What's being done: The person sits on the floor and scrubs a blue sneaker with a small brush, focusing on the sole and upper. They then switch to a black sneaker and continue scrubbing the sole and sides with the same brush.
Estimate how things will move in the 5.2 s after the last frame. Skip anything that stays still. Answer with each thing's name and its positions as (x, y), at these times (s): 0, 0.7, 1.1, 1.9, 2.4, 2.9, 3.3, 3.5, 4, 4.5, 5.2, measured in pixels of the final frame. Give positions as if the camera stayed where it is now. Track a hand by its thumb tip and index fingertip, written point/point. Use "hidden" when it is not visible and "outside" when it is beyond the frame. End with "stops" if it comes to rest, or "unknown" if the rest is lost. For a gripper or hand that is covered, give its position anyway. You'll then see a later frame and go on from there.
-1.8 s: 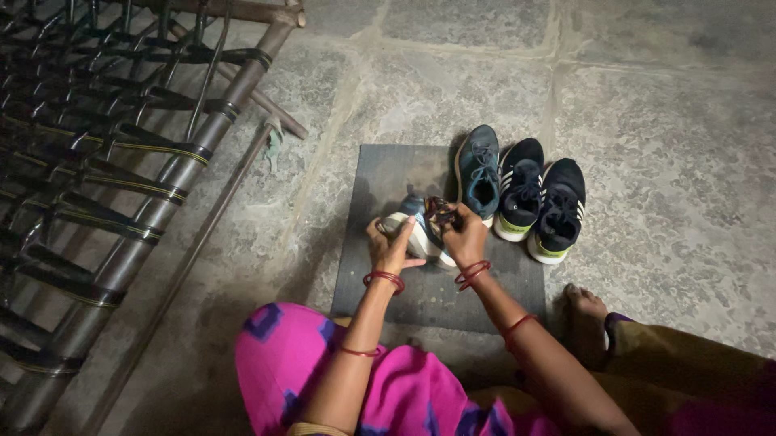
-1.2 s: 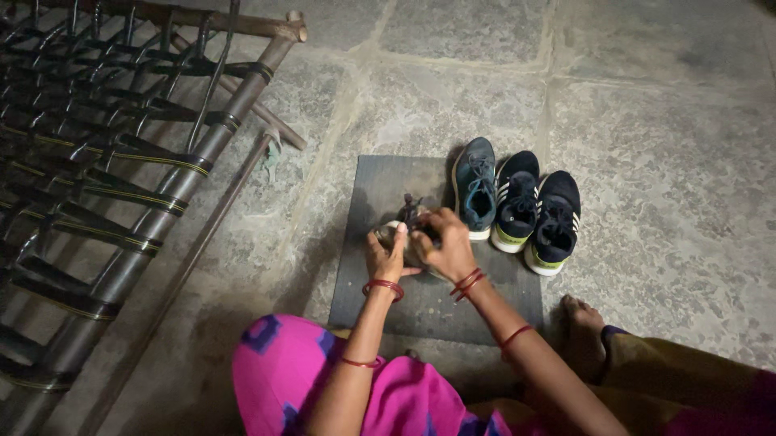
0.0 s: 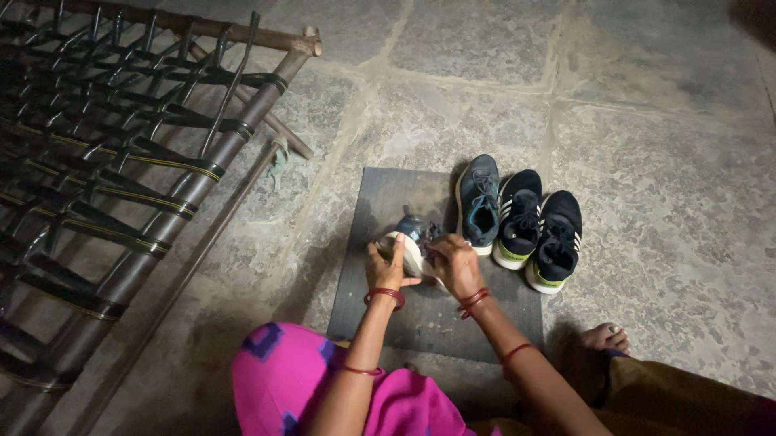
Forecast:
blue sneaker with white sole: (413, 252) (413, 252) (411, 254) (410, 253) (418, 256) (417, 251) (414, 250) (411, 249) (426, 252) stops
small dark scrubbing rag: (432, 243) (430, 248) (423, 233) (420, 231) (429, 226) (434, 250) (421, 224) (423, 228) (444, 217) (442, 224) (453, 230)
left hand: (403, 235)/(375, 238) (402, 235)/(383, 239) (405, 238)/(386, 238) (405, 238)/(385, 238) (404, 238)/(381, 239) (402, 235)/(378, 239) (403, 235)/(386, 231) (405, 235)/(380, 233) (413, 236)/(390, 227) (422, 241)/(398, 226) (422, 241)/(398, 226)
right hand: (438, 254)/(429, 241) (434, 256)/(426, 247) (428, 247)/(422, 232) (426, 259)/(417, 237) (442, 243)/(438, 226) (441, 254)/(432, 246) (431, 242)/(425, 225) (433, 251)/(427, 237) (457, 216)/(455, 220) (455, 223)/(443, 214) (459, 233)/(455, 223)

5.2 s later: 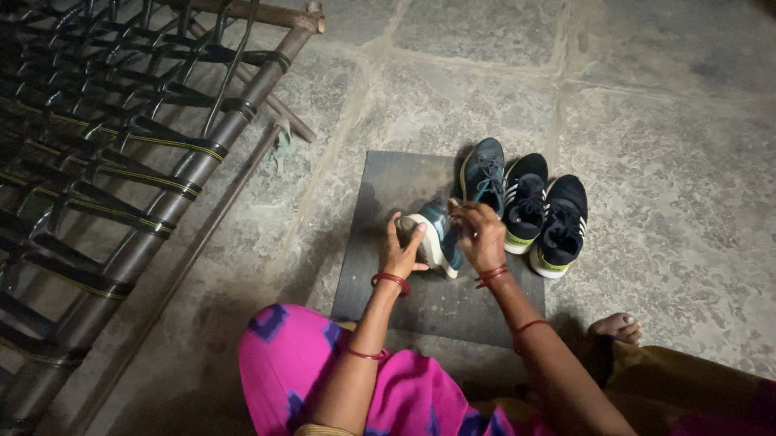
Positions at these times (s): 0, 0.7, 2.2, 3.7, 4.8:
blue sneaker with white sole: (432, 237) (428, 238) (429, 240) (419, 231) (414, 225)
small dark scrubbing rag: (456, 216) (439, 213) (443, 209) (442, 232) (434, 230)
left hand: (425, 227)/(400, 212) (426, 229)/(399, 212) (436, 238)/(407, 210) (411, 223)/(390, 220) (406, 215)/(383, 231)
right hand: (462, 219)/(458, 209) (452, 228)/(437, 212) (453, 224)/(441, 201) (447, 241)/(437, 231) (432, 239)/(427, 224)

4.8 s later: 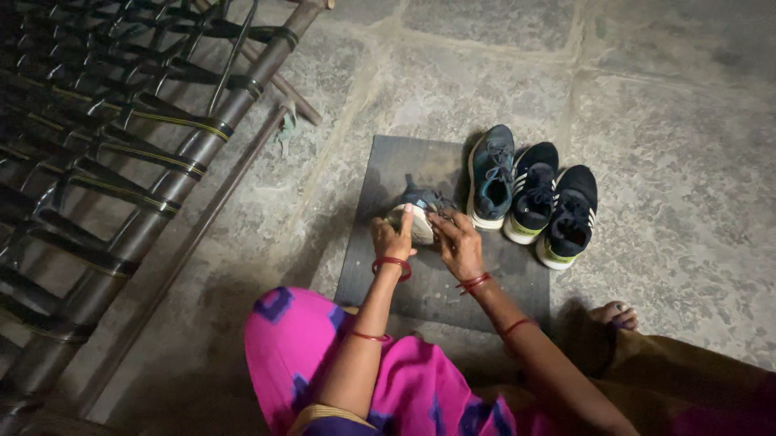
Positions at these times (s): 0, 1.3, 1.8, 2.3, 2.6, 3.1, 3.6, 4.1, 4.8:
small dark scrubbing rag: (440, 220) (432, 214) (439, 231) (430, 211) (448, 217) (426, 201) (427, 198) (460, 209) (457, 232)
right hand: (438, 230)/(433, 214) (438, 223)/(428, 203) (446, 246)/(434, 229) (438, 232)/(424, 208) (462, 228)/(449, 209) (433, 230)/(426, 200) (440, 224)/(426, 201) (473, 216)/(467, 195) (462, 238)/(455, 219)

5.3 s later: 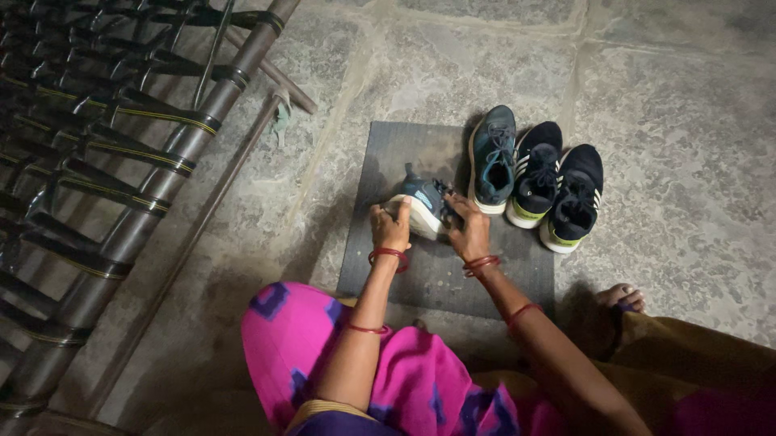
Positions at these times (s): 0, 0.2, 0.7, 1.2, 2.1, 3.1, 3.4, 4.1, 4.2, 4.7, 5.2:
small dark scrubbing rag: (450, 213) (441, 216) (457, 218) (467, 208) (467, 211) (459, 224) (458, 227) (458, 230) (460, 233) (465, 226) (484, 224)
right hand: (451, 221)/(448, 196) (451, 218)/(442, 207) (452, 222)/(454, 198) (473, 210)/(467, 198) (473, 215)/(468, 201) (458, 233)/(456, 211) (470, 229)/(456, 221) (467, 234)/(451, 221) (469, 230)/(453, 224) (467, 238)/(457, 216) (488, 220)/(486, 212)

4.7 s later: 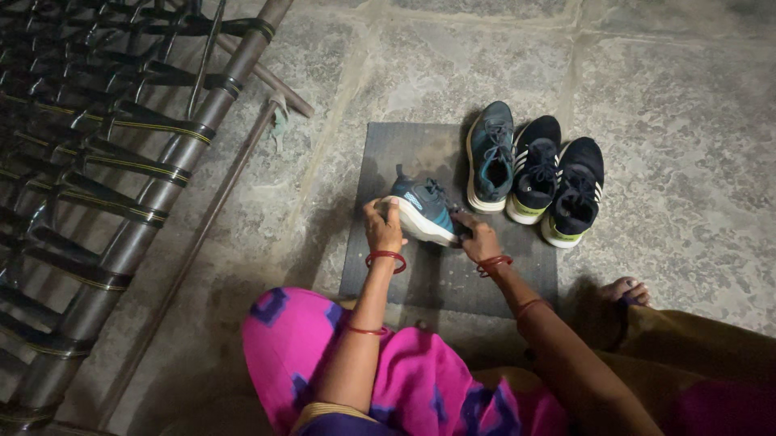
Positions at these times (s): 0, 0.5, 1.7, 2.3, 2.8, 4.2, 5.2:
small dark scrubbing rag: (462, 224) (482, 221) (465, 236) (466, 234) (489, 221) (450, 203) (453, 206)
left hand: (396, 200)/(381, 198) (393, 200)/(377, 200) (395, 199)/(376, 199) (397, 198)/(377, 198) (390, 196)/(367, 210) (408, 204)/(385, 213) (410, 202)/(389, 199)
right hand: (465, 236)/(454, 214) (485, 217)/(483, 209) (472, 237)/(461, 226) (473, 237)/(469, 225) (499, 212)/(494, 208) (450, 221)/(447, 195) (459, 226)/(447, 199)

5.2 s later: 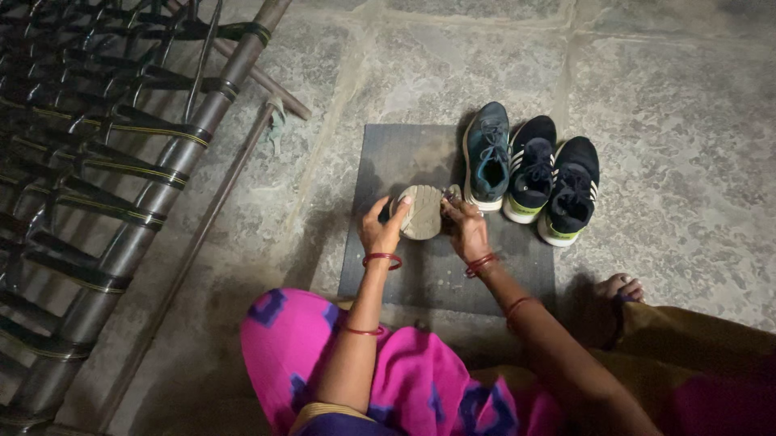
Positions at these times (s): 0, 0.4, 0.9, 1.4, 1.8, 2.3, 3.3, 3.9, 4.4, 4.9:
small dark scrubbing rag: (450, 206) (456, 199) (439, 194) (431, 186) (432, 198) (419, 189) (413, 204) (409, 211) stops
right hand: (456, 226)/(443, 199) (467, 210)/(461, 187) (447, 213)/(437, 188) (442, 214)/(424, 183) (449, 203)/(433, 195) (429, 215)/(413, 190) (425, 219)/(411, 202) (433, 221)/(414, 217) (431, 222)/(416, 211) (431, 227)/(414, 216)

